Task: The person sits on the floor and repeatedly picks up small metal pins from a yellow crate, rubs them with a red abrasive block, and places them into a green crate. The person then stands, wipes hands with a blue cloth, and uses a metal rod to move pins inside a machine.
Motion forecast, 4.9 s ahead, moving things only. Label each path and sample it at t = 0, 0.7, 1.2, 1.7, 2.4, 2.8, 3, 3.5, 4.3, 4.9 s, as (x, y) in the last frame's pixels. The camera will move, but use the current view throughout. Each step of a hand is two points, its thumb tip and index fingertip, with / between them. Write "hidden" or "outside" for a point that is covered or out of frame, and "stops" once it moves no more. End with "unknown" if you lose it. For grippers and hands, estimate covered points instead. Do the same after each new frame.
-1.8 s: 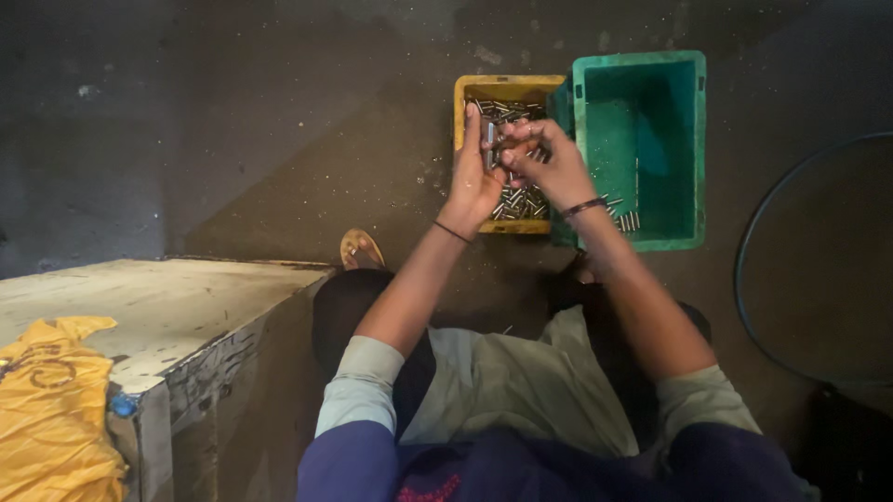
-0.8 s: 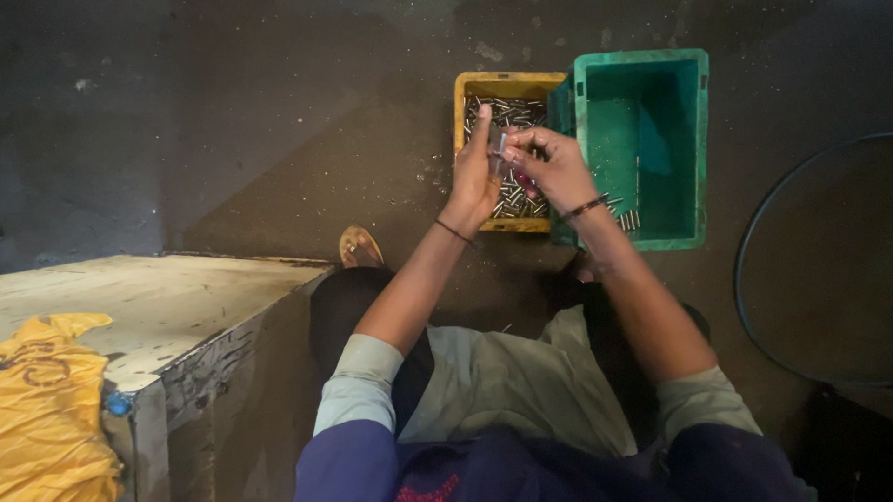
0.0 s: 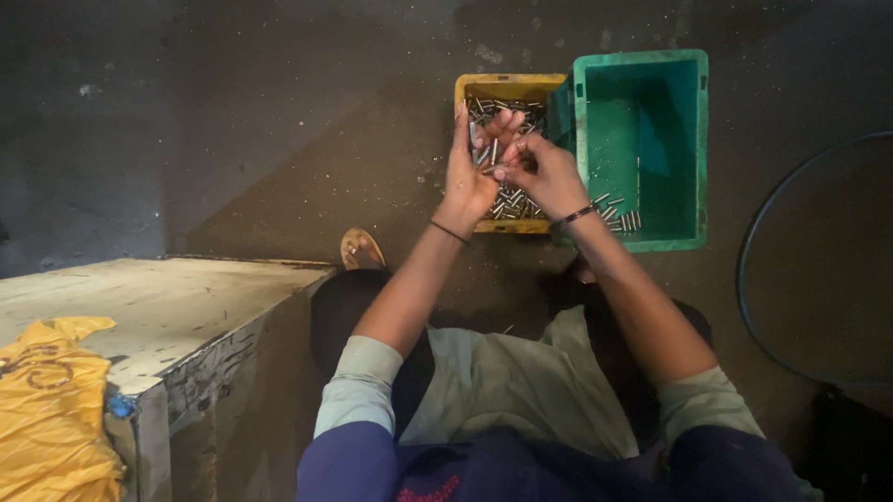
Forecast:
grey metal gauge block: (474, 141) (497, 150) (488, 149) (494, 148) (485, 143) (492, 144) (498, 148) (483, 138) (488, 144) (490, 143)
left hand: (458, 106)/(480, 144) (478, 108)/(515, 126) (470, 107)/(496, 135) (472, 110)/(510, 121) (467, 105)/(508, 115) (469, 109)/(505, 126) (474, 114)/(512, 133) (458, 108)/(490, 125) (472, 111)/(498, 134) (474, 109)/(489, 137)
right hand: (500, 173)/(511, 161) (510, 154)/(509, 144) (506, 160)/(516, 152) (519, 153)/(515, 143) (505, 158)/(512, 146) (520, 147)/(509, 138) (513, 154)/(504, 143) (558, 118)/(551, 108) (573, 203)/(605, 191) (565, 185)/(589, 175)

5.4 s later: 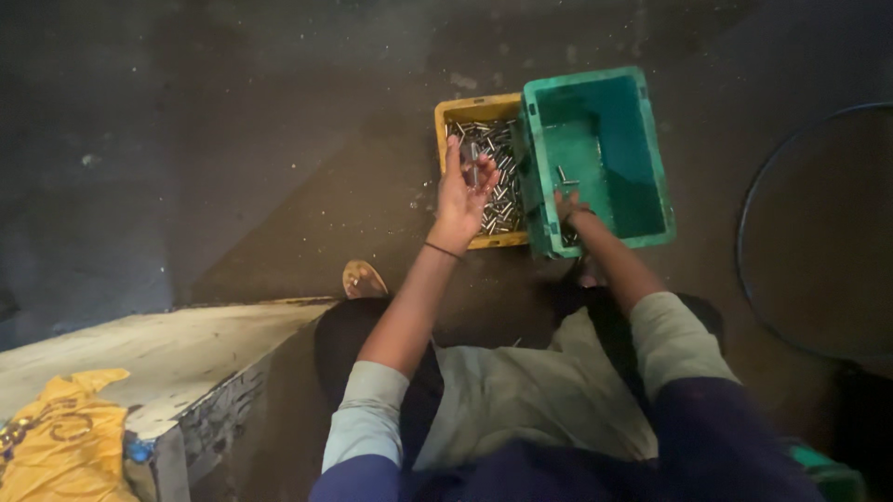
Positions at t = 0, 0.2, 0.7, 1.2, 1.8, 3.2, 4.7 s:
grey metal gauge block: (470, 163) (472, 163) (485, 161) (481, 156) (493, 155) (488, 170) (480, 168)
handful of small metal pins: hidden hidden hidden (578, 158) (615, 171) (493, 175) (491, 165)
left hand: (449, 135)/(473, 153) (453, 132)/(476, 155) (465, 135)/(476, 161) (460, 132)/(475, 153) (474, 133)/(489, 154) (466, 137)/(490, 159) (464, 139)/(477, 163)
right hand: (529, 196)/(556, 175) (539, 171)/(566, 172) (541, 173)/(548, 174) (582, 119)/(587, 113) (621, 114)/(616, 119) (505, 170)/(498, 165) (524, 142)/(505, 159)

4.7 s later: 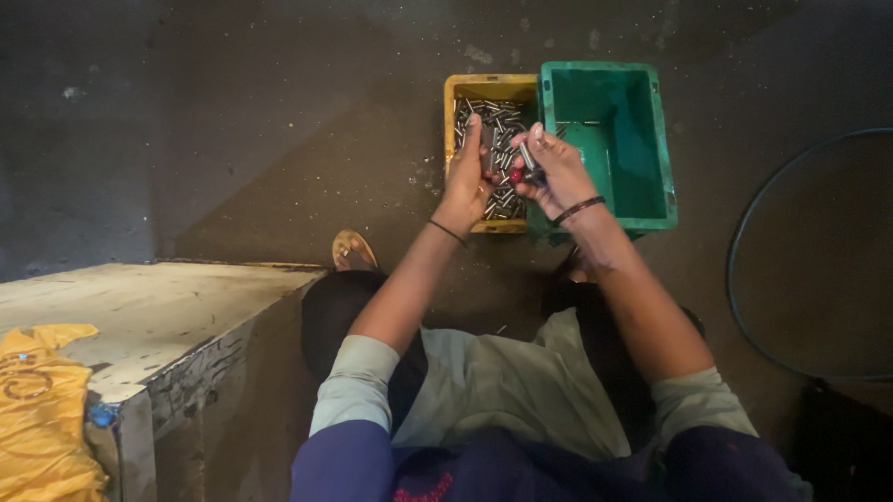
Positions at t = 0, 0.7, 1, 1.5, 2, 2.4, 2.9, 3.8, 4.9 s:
handful of small metal pins: (530, 162) (535, 164) (537, 165) (541, 167) (534, 173) (531, 180) (528, 181) (529, 180) (531, 141)
left hand: (473, 116)/(483, 144) (484, 118)/(497, 142) (489, 118)/(502, 143) (459, 111)/(471, 136) (476, 117)/(485, 140) (477, 115)/(492, 138) (461, 112)/(482, 136) (471, 115)/(489, 144) (465, 112)/(478, 143)
right hand: (535, 128)/(513, 142) (514, 159)/(509, 149) (512, 163)/(509, 153) (534, 131)/(522, 131) (525, 138)/(530, 133) (517, 150)/(506, 147) (513, 152)/(501, 149) (514, 155)/(506, 149) (532, 157)/(522, 115)

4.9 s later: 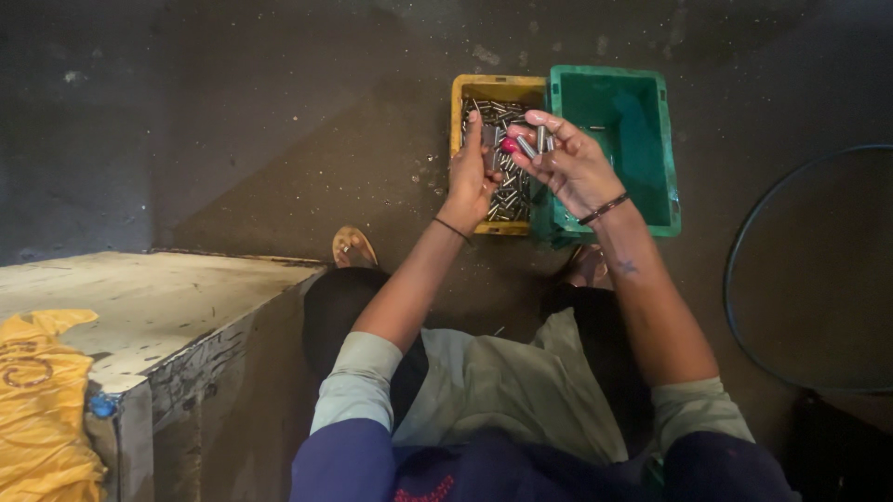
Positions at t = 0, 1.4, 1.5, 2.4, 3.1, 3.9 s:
handful of small metal pins: (537, 144) (523, 156) (521, 157) (518, 148) hidden hidden
left hand: (472, 112)/(483, 144) (480, 111)/(491, 145) (479, 112)/(494, 144) (479, 111)/(496, 138) (488, 112)/(505, 146) (472, 113)/(484, 146)
right hand: (538, 160)/(529, 118) (525, 155)/(516, 146) (520, 160)/(512, 147) (517, 159)/(513, 141) (513, 159)/(510, 148) (561, 199)/(559, 176)

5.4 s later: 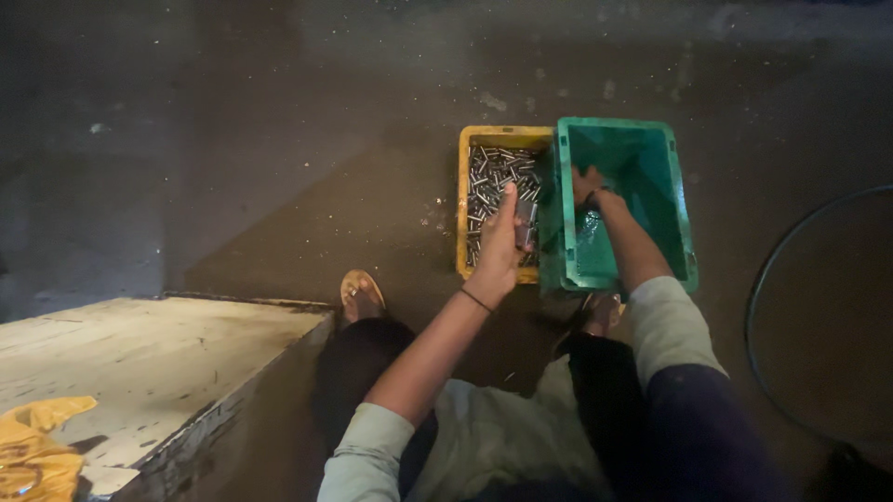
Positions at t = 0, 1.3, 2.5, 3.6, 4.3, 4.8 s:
grey metal gauge block: (525, 223) (539, 224) (535, 216) (522, 169) (512, 192) (512, 199)
handful of small metal pins: hidden hidden hidden (535, 211) (512, 226) (508, 233)
left hand: (509, 190)/(518, 219) (525, 188)/(527, 222) (519, 182)/(526, 212) (507, 167)/(529, 173) (491, 163)/(515, 191) (493, 166)/(519, 191)
right hand: (550, 156)/(570, 160) (562, 237)/(555, 215) (547, 222)/(550, 213) (566, 201)/(546, 193) (544, 181)/(538, 185) (532, 201)/(528, 191)

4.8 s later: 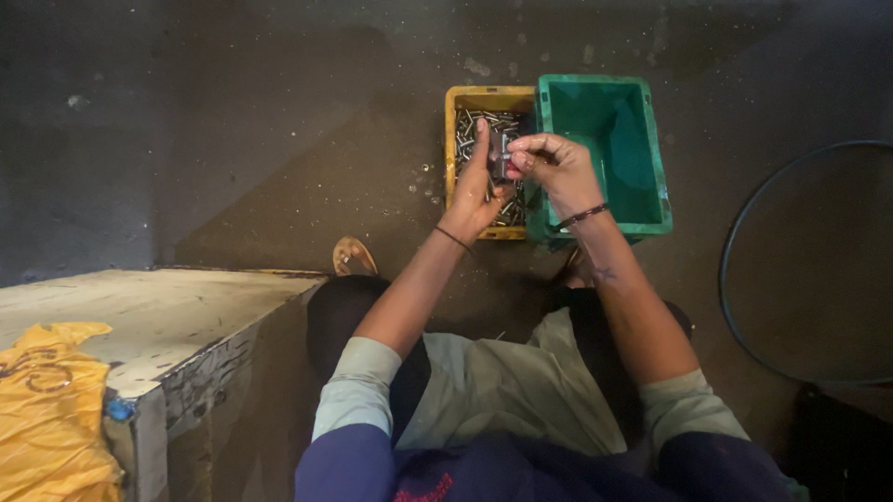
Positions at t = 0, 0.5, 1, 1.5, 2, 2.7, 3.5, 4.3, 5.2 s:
grey metal gauge block: (498, 155) (498, 153) (483, 147) (485, 148) (491, 156) (492, 155) (475, 147) (477, 146) (486, 150)
handful of small metal pins: (495, 188) (494, 189) (487, 179) (487, 183) (487, 190) (485, 184) (482, 176) (479, 176) (487, 186)
left hand: (478, 122)/(504, 147) (477, 119)/(496, 148) (460, 122)/(478, 148) (468, 120)/(491, 140) (474, 124)/(493, 150) (475, 125)/(490, 148) (451, 127)/(484, 148) (456, 117)/(475, 135) (472, 117)/(490, 140)
right hand: (517, 155)/(513, 146) (518, 153)/(515, 143) (482, 184)/(497, 164) (518, 154)/(513, 143) (507, 156)/(507, 148) (500, 159)/(506, 153) (498, 167)/(499, 160) (528, 154)/(517, 154) (505, 157)/(497, 146)

